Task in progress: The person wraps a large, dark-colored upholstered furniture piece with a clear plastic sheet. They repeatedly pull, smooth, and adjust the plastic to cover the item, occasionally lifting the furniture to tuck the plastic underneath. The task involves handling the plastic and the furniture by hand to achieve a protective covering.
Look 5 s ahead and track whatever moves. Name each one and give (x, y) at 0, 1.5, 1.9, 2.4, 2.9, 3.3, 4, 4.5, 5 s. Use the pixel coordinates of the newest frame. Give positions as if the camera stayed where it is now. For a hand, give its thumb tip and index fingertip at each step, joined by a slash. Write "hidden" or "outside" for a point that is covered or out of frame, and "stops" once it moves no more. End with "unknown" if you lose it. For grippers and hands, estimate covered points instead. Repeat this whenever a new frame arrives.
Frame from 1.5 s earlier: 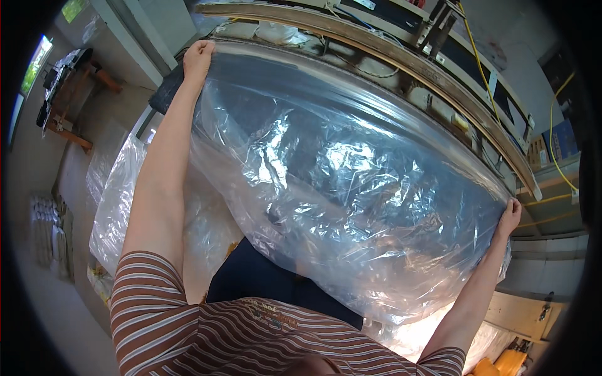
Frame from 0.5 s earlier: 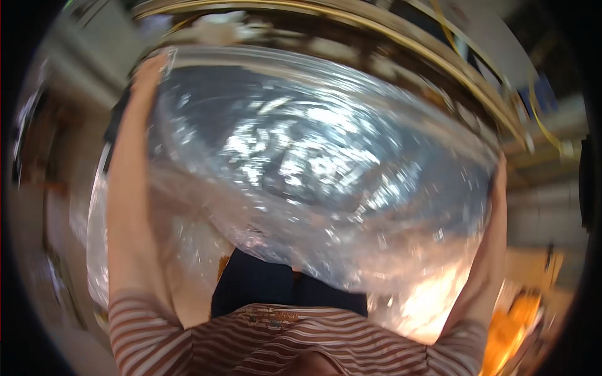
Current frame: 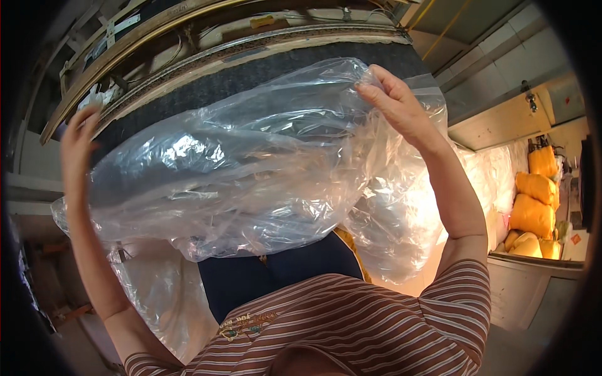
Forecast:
large clear plastic sheet: (249, 169) (298, 162) (199, 193) (181, 214) (178, 249) (232, 221) (284, 189) (269, 174) (280, 174)
left hand: (90, 126)/(90, 113) (66, 246)/(71, 247) (64, 186)/(64, 189) (62, 185)/(65, 188) (62, 183)/(62, 184) (62, 185)/(62, 187) (64, 203)/(65, 204) (62, 212)/(63, 214) (61, 215)/(61, 215)
right hand: (359, 87)/(361, 92) (395, 59)/(394, 47) (395, 32)/(400, 28) (162, 233)/(155, 231) (500, 174)/(477, 156) (361, 209)/(354, 192) (427, 137)/(433, 117) (410, 87)/(417, 82) (415, 62)/(414, 71)

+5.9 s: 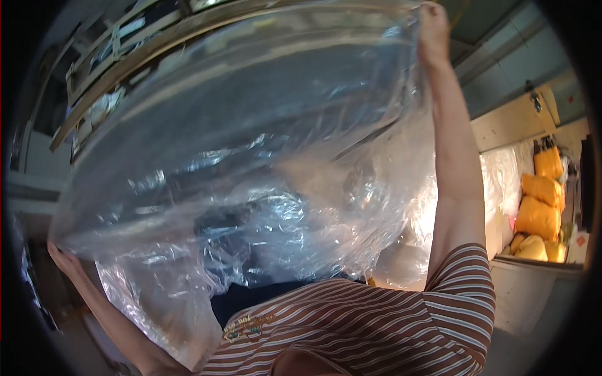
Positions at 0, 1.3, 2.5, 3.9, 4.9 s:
large clear plastic sheet: (263, 160) (255, 152) (324, 205) (224, 200) (211, 242)
left hand: (49, 248)/(50, 242) (62, 174)/(64, 176) (149, 133)/(151, 134) (92, 161)/(93, 161) (88, 160)/(89, 158)
right hand: (411, 8)/(406, 7) (395, 22)/(400, 30) (464, 225)/(466, 227) (351, 27)/(352, 21) unknown

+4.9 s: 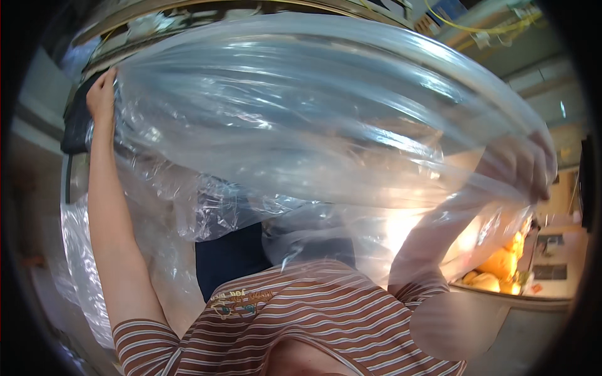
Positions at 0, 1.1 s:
left hand: (115, 68)/(113, 70) (52, 129)/(53, 126)
right hand: (543, 194)/(549, 169) (387, 97)/(397, 85)

